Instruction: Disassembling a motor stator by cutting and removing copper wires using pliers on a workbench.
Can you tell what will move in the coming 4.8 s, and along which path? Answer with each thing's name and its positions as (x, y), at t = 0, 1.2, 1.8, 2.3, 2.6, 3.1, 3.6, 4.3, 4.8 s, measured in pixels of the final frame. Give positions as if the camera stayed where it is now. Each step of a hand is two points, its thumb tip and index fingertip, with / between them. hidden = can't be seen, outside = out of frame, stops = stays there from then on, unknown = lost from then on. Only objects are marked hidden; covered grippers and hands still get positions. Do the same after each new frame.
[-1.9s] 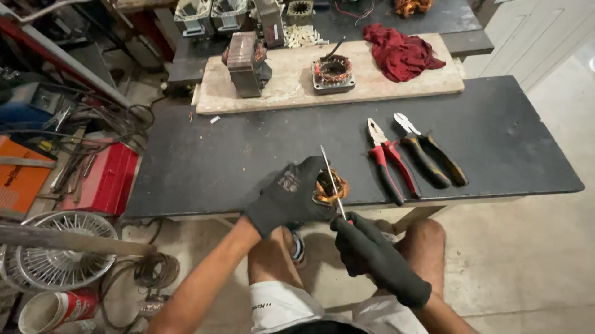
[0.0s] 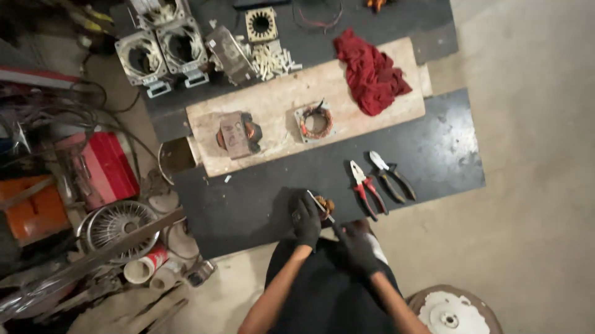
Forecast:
small round stator with copper windings: (323, 208) (297, 213) (310, 211) (306, 218) (307, 217) (306, 217) (295, 227) (282, 240) (282, 240)
red-handled screwdriver: (329, 218) (323, 188) stops
red-handled combination pliers: (363, 185) (365, 187) (355, 228) (331, 242) (328, 239) (326, 240) (308, 266) (294, 270) (303, 259)
left hand: (309, 211)/(305, 197) (301, 226)/(295, 197) (315, 223)/(313, 195) (312, 234)/(313, 199) (309, 236)/(314, 202) (310, 238)/(310, 203) (300, 221)/(282, 208) (284, 212)/(280, 201) (286, 210)/(281, 203)
right hand: (335, 237)/(333, 231) (356, 198)/(367, 187) (354, 252)/(353, 242) (335, 266)/(331, 246) (330, 264)/(327, 245) (322, 265)/(333, 258) (299, 287)/(310, 280) (288, 292)/(300, 279) (304, 276)/(308, 256)

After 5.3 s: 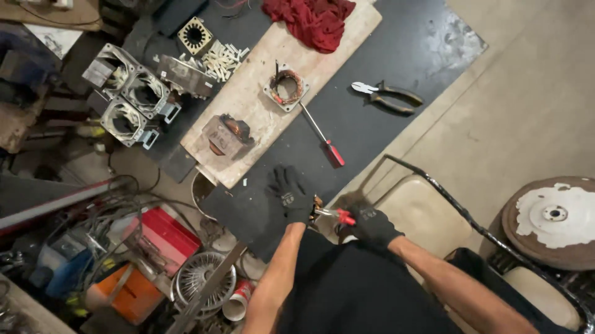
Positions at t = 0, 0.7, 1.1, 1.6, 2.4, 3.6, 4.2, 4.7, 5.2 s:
red-handled combination pliers: (342, 216) (339, 209) (334, 222) (333, 215) (332, 217) (338, 218) (335, 237) (325, 230) (329, 220)
left hand: (304, 181)/(288, 166) (304, 178)/(294, 166) (302, 189)/(283, 163) (307, 189)/(293, 166) (311, 189)/(297, 165) (314, 215)/(296, 196) (315, 223)/(297, 201) (311, 187)/(307, 187) (303, 176)/(303, 183)
right hand: (346, 228)/(346, 211) (342, 222)/(338, 204) (334, 234)/(338, 219) (330, 220)/(327, 210) (330, 221)/(327, 205) (342, 233)/(350, 211) (335, 255)/(337, 248) (329, 245)/(339, 240) (329, 234)/(341, 235)

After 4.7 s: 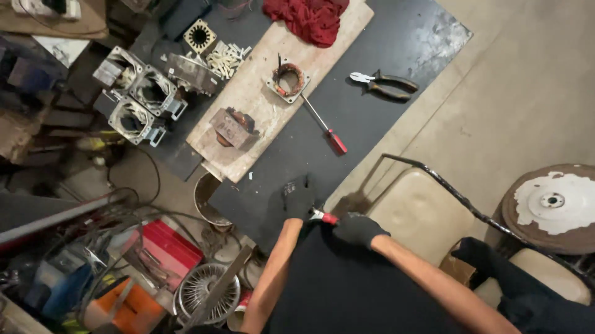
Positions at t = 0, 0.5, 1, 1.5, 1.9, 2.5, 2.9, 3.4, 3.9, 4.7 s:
red-handled combination pliers: (328, 218) (332, 207) (328, 219) (317, 228) (315, 230) (326, 226) (331, 231) (330, 228) (329, 225) (326, 224)
left hand: (313, 177)/(308, 179) (305, 165)/(304, 174) (293, 176)/(294, 187) (303, 176)/(300, 179) (305, 179)/(301, 183) (311, 170)/(308, 178) (314, 164)/(312, 177) (314, 164)/(313, 179) (302, 167)/(304, 176) (294, 180)/(289, 180)
right hand: (333, 231)/(343, 228) (333, 219)/(344, 223) (329, 229)/(331, 220) (317, 240)/(322, 236) (316, 238)/(320, 233) (327, 240)/(325, 222) (328, 249)/(326, 232) (329, 248)/(324, 233) (331, 242)/(327, 234) (326, 231)/(330, 224)

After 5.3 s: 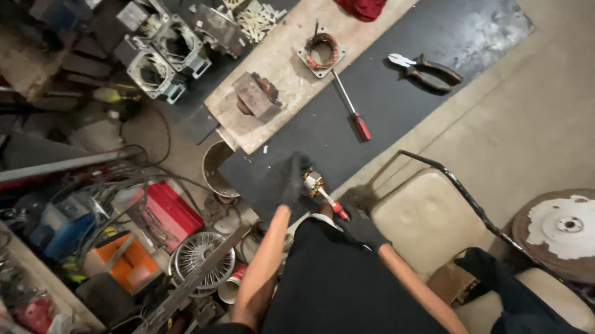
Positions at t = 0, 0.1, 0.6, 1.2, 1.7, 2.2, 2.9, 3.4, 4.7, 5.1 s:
small round stator with copper windings: (312, 182) (313, 182) (317, 176) (316, 179) (325, 187) (326, 187) (330, 198) (323, 180) (329, 194) (330, 195)
red-handled combination pliers: (337, 208) (339, 207) (343, 203) (365, 194) (365, 192) (369, 195) (352, 217) (340, 200) (341, 224) (340, 227)
left hand: (305, 160)/(313, 165) (307, 176)/(303, 168) (330, 186)/(313, 169) (319, 174)/(310, 170) (334, 185)/(323, 172) (331, 185)/(326, 177) (328, 166)/(327, 172) (319, 154)/(317, 163) (327, 166)/(321, 174) (324, 164)/(320, 174)
right hand: (332, 218)/(335, 208) (334, 219)/(337, 210) (331, 219)/(331, 223) (371, 219)/(370, 187) (380, 211)/(369, 175) (377, 207)/(372, 187) (351, 218)/(355, 207) (334, 213)/(339, 201) (342, 236)/(346, 226) (338, 241)/(343, 235)

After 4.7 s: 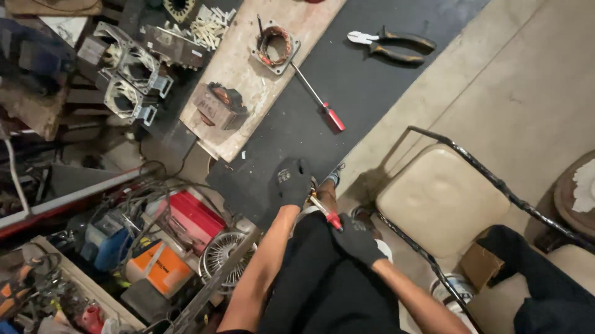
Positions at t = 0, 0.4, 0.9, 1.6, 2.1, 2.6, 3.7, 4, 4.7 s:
small round stator with copper windings: (311, 190) (313, 191) (308, 182) (302, 187) (302, 180) (297, 186) (302, 173) (297, 173) (294, 172)
red-handled combination pliers: (332, 218) (325, 223) (325, 221) (322, 204) (313, 210) (306, 219) (323, 213) (315, 194) (309, 192)
left hand: (304, 162)/(301, 171) (303, 160)/(301, 171) (299, 158)/(297, 166) (294, 162)/(287, 171) (288, 163)/(289, 168) (287, 184)/(280, 174) (302, 169)/(288, 155) (285, 151)/(284, 159) (282, 147)/(284, 156)
right hand: (332, 230)/(338, 219) (322, 238)/(332, 230) (327, 235)/(336, 231) (327, 216)/(336, 204) (309, 236)/(313, 231) (314, 252)/(304, 236) (323, 226)/(323, 220) (313, 209)/(320, 197) (308, 207)/(310, 192)

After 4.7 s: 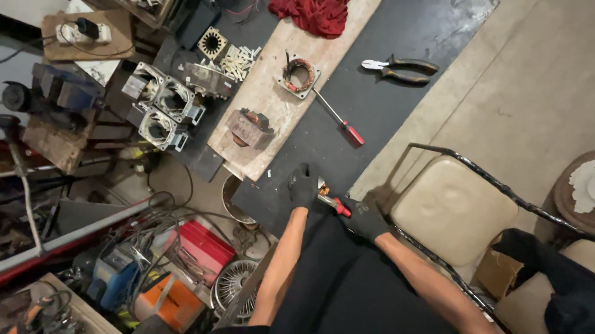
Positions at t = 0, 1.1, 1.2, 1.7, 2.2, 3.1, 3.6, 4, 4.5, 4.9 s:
small round stator with copper windings: (322, 187) (310, 198) (310, 198) (324, 205) (323, 200) (344, 240) (336, 246) (328, 246) (363, 228) (366, 242)
red-handled combination pliers: (338, 205) (338, 210) (337, 212) (338, 217) (342, 220) (384, 226) (404, 241) (394, 242) (384, 212) (370, 211)
left hand: (310, 165)/(311, 173) (297, 193)/(299, 196) (301, 192)/(301, 196) (326, 193)/(322, 192) (322, 186)/(320, 187) (298, 216)/(322, 225) (308, 218)/(326, 217) (309, 219)/(322, 208) (321, 246)/(333, 222) (325, 253)/(339, 233)
right hand: (339, 219)/(339, 205) (335, 225)/(336, 212) (333, 225)/(333, 210) (332, 227)/(340, 232) (337, 232)/(342, 238) (357, 231)/(354, 205) (371, 253)/(374, 233) (362, 256)/(366, 234) (372, 230)/(361, 204) (371, 228)/(349, 220)

